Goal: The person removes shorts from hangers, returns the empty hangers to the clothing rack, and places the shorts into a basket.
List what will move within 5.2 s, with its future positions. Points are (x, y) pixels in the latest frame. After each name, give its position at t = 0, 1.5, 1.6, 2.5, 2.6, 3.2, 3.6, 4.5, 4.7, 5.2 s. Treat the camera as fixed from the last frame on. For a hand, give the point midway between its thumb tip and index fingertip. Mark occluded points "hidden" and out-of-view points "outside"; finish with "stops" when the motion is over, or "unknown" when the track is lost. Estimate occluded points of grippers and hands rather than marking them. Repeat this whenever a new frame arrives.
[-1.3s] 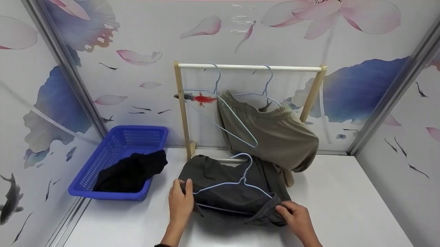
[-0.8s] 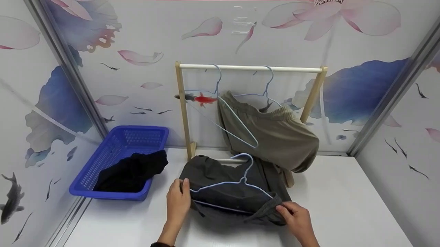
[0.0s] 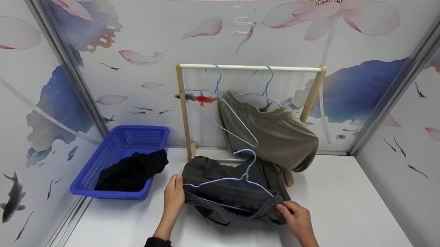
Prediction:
light blue wire hanger: (235, 188) (234, 190) (235, 190) (233, 184) (234, 184) (231, 185) (228, 188) (225, 190) (224, 190) (221, 187)
left hand: (185, 180) (182, 181) (182, 180) (189, 176) (187, 175) (196, 173) (212, 177) (219, 181) (217, 181) (214, 179)
right hand: (279, 205) (277, 209) (276, 210) (272, 208) (272, 208) (271, 206) (270, 207) (269, 203) (270, 202) (274, 199)

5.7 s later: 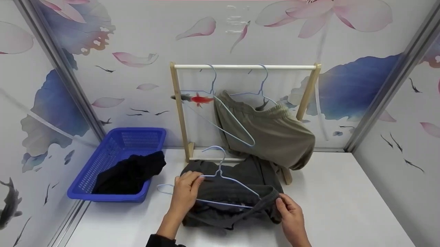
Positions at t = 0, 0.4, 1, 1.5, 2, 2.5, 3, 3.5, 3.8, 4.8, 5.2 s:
light blue wire hanger: (216, 185) (214, 185) (213, 185) (209, 182) (209, 180) (213, 184) (219, 189) (227, 191) (230, 193) (236, 185) (244, 178)
left hand: (208, 178) (206, 178) (205, 177) (200, 175) (199, 175) (202, 180) (210, 183) (218, 185) (222, 185) (221, 177) (220, 178)
right hand: (277, 195) (280, 194) (283, 194) (288, 194) (288, 196) (286, 198) (282, 192) (276, 196) (274, 204) (279, 210) (286, 208)

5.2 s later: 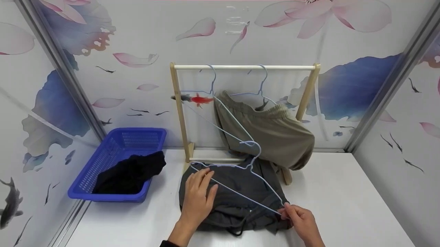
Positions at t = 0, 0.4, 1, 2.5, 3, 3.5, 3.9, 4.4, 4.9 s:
light blue wire hanger: (244, 178) (253, 173) (259, 167) (256, 127) (255, 118) (250, 111) stops
right hand: (286, 208) (295, 206) (300, 200) (298, 160) (295, 148) (289, 142) (285, 143) (281, 153) (286, 166)

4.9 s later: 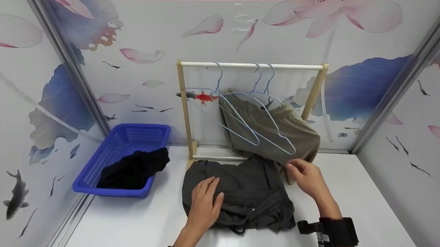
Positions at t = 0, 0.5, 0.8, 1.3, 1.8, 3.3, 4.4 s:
left hand: (226, 184) (221, 190) (218, 194) (217, 201) (232, 207) (250, 197) (237, 199)
right hand: (290, 165) (291, 179) (292, 187) (290, 195) (288, 199) (272, 197) (266, 197)

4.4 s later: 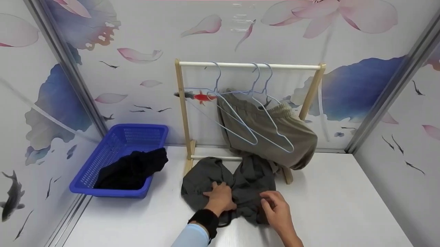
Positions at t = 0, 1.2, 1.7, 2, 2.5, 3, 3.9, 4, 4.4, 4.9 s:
dark gray shorts: (230, 188) (221, 193) (214, 190) (211, 187) (200, 182) (189, 173) (165, 156) (162, 155) (151, 152) (135, 146)
left hand: (235, 199) (208, 198) (200, 194) (196, 191) (186, 186) (176, 179) (151, 162) (149, 161) (137, 158) (122, 158)
right hand: (264, 196) (260, 195) (254, 197) (252, 197) (247, 195) (243, 194) stops

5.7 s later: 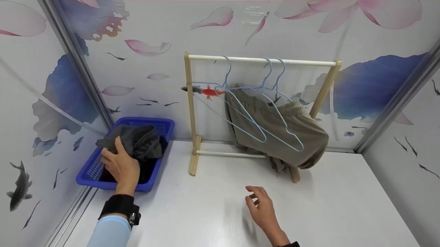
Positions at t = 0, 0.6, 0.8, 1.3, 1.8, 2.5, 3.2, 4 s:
dark gray shorts: (135, 143) (138, 145) (139, 146) (135, 151) (135, 151) (131, 155) stops
left hand: (129, 149) (148, 153) (152, 155) (152, 164) (151, 164) (174, 155) (193, 160) (213, 174)
right hand: (249, 191) (249, 192) (249, 192) (248, 193) (253, 192) (263, 187) (270, 181) (278, 179)

